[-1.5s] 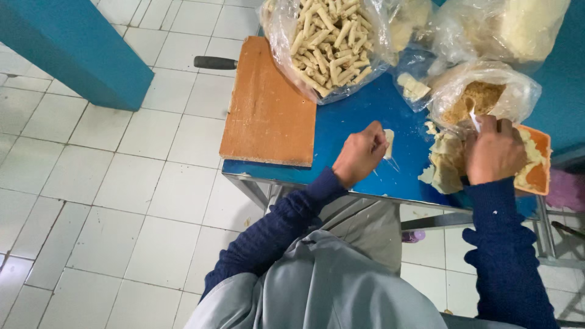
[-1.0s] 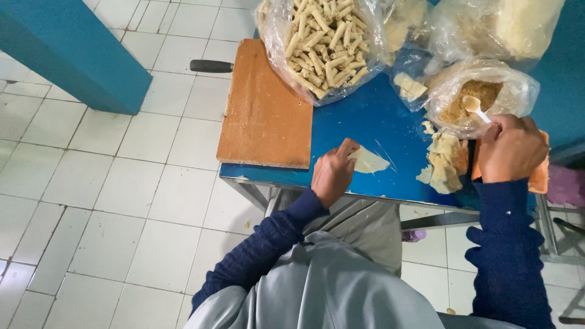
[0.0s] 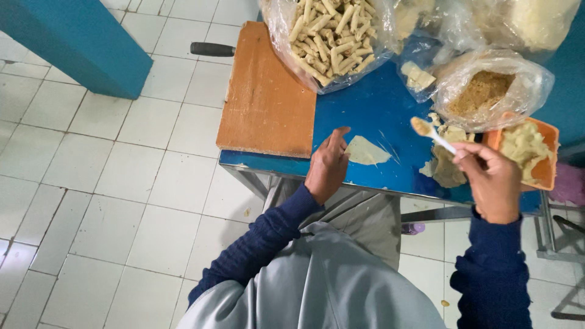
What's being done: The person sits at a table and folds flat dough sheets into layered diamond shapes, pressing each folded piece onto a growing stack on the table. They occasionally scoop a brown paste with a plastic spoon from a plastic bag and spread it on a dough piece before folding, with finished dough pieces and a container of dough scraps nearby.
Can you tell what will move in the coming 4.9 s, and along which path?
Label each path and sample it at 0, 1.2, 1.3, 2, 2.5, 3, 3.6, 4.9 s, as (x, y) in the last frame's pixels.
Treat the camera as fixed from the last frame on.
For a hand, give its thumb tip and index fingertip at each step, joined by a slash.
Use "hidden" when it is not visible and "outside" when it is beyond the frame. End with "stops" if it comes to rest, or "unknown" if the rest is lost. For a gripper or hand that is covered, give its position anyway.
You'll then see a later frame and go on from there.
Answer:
white plastic spoon: (434, 136) (474, 116) (488, 98) (480, 102) stops
thin dough sheet with filling: (367, 152) (364, 152) (363, 153) (362, 151) (359, 147) (359, 148) (357, 160) (356, 150)
left hand: (343, 153)/(347, 129) (350, 163)/(352, 139) (350, 165)/(353, 140) (351, 158)/(353, 143) (354, 165)/(354, 154) (353, 155)/(354, 150) (353, 161)/(353, 158) (343, 159)/(353, 141)
right hand: (461, 154)/(457, 147) (497, 142)/(495, 135) (508, 123)/(508, 116) (372, 170)/(379, 155) (370, 157)/(366, 150) (364, 155)/(361, 150) (362, 162)/(361, 158) (372, 168)/(360, 149)

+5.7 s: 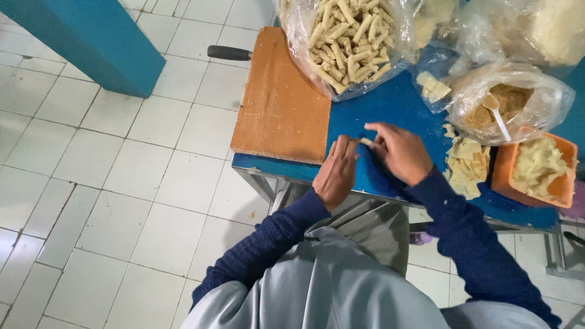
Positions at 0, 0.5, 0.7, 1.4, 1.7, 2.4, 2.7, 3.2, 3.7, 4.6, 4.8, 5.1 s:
stack of dough sheets: hidden hidden hidden hidden hidden (434, 106) (373, 146) (370, 149) (380, 154) (368, 163) (369, 163) (364, 161)
left hand: (356, 160)/(358, 147) (367, 166)/(359, 162) (365, 165)/(360, 161) (366, 171)/(359, 166) (366, 176)/(359, 172) (373, 170)/(370, 151) (360, 151)/(358, 153) (365, 166)/(363, 160) (362, 159)/(367, 157) (369, 165)/(364, 157) (367, 166)/(364, 160) (358, 160)/(358, 156)
right hand: (370, 141)/(366, 124) (438, 93)/(451, 89) (428, 80)/(431, 80) (429, 34)/(423, 29) (417, 32)/(416, 32) (435, 116)/(453, 93) (376, 157)/(394, 129) (375, 164)/(381, 146) (389, 163)/(405, 143) (382, 167)/(378, 167) (383, 167)/(380, 167) (401, 159)/(395, 156)

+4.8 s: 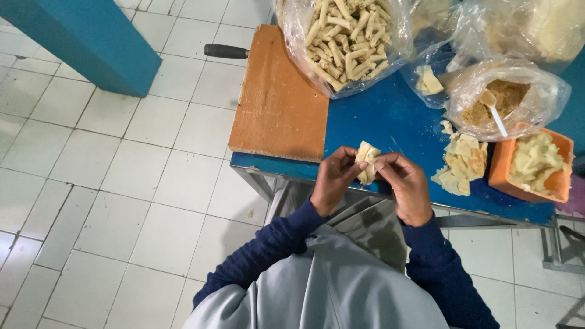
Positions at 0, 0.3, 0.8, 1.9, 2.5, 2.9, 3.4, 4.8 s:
stack of dough sheets: (367, 161) (362, 159) (357, 153) (361, 153) (364, 149) (367, 154) (361, 149) (365, 156)
thin dough sheet: hidden (383, 153) (391, 122) (391, 122) (391, 122) (391, 122) hidden hidden
thin dough sheet: hidden hidden hidden hidden hidden (379, 155) (390, 131) hidden
left hand: (365, 164)/(362, 158) (356, 157)/(356, 153) (353, 153)/(350, 149) (352, 151)/(353, 152) (358, 155)/(356, 155) (356, 152)/(355, 155) (348, 150)/(347, 153) (357, 156)/(356, 156)
right hand: (381, 164)/(378, 165) (399, 156)/(393, 153) (389, 131)/(388, 123) (393, 134)/(392, 131) (368, 160)/(374, 150) (393, 150)/(390, 149) (403, 131)/(402, 128) (395, 152)/(391, 153)

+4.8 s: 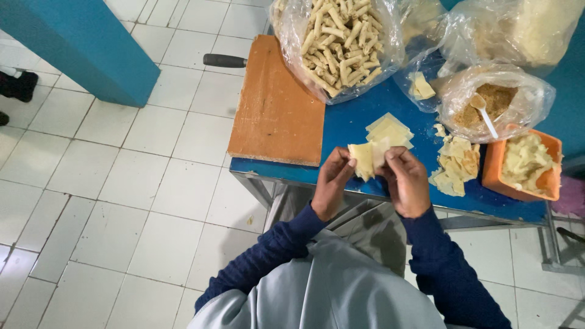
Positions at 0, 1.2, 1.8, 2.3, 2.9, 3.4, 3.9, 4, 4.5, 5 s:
thin dough sheet: hidden hidden (380, 161) (390, 144) hidden hidden hidden hidden hidden hidden
right hand: (391, 156)/(387, 157) (369, 166)/(376, 158) (393, 159)/(387, 160) (393, 156)/(393, 152) (392, 160)/(390, 152) (376, 168)/(371, 164) (377, 168)/(371, 167) (377, 167)/(372, 167) (377, 172)/(374, 172) (416, 152)/(415, 148)

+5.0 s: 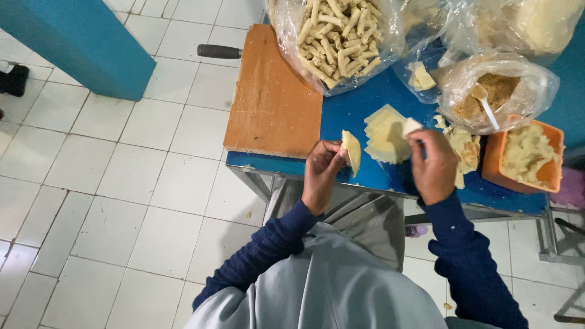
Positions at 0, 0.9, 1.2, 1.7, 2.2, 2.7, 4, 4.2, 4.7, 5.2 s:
stack of dough sheets: (351, 152) (365, 160) (369, 164) (368, 166) (368, 166) (351, 154) (358, 159) (359, 159) (373, 167) (356, 158)
left hand: (343, 151)/(342, 151) (362, 162)/(359, 161) (359, 160)/(357, 159) (368, 167)/(362, 160) (359, 162)/(357, 160) (341, 151)/(337, 151) (341, 152)/(343, 153) (345, 153)/(345, 154) (374, 168)/(368, 159) (350, 155)/(347, 153)
right hand: (415, 144)/(414, 140) (372, 165)/(374, 162) (387, 166)/(384, 167) (381, 166)/(377, 168) (391, 169)/(383, 166) (432, 148)/(433, 147) (426, 157)/(423, 153) (426, 161)/(425, 157) (387, 170)/(381, 166) (428, 159)/(427, 158)

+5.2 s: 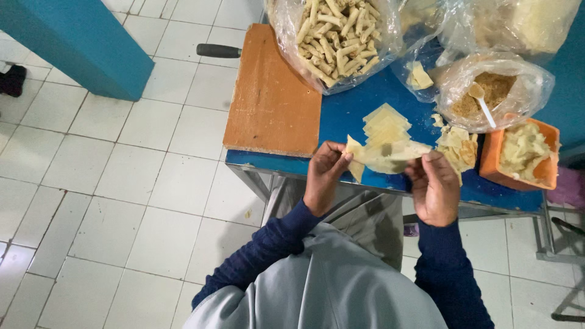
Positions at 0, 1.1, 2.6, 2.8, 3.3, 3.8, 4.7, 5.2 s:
stack of dough sheets: (355, 157) (351, 157) (350, 159) (352, 159) (361, 153) (373, 167) (340, 149) (348, 154)
thin dough sheet: hidden hidden (400, 158) (429, 146) (455, 150) stops
thin dough sheet: hidden hidden hidden hidden hidden hidden (403, 145) (380, 165)
left hand: (349, 154)/(345, 152) (347, 155)/(340, 151) (338, 150)/(337, 149) (338, 151)/(338, 146) (349, 153)/(355, 147) (364, 162)/(365, 161) (334, 147)/(336, 148) (344, 151)/(347, 151)
right hand: (426, 159)/(425, 157) (404, 160)/(398, 153) (409, 156)/(404, 145) (447, 145)/(437, 136) (366, 168)/(368, 157) (386, 165)/(379, 161) (413, 156)/(411, 152) (392, 182)/(384, 172)

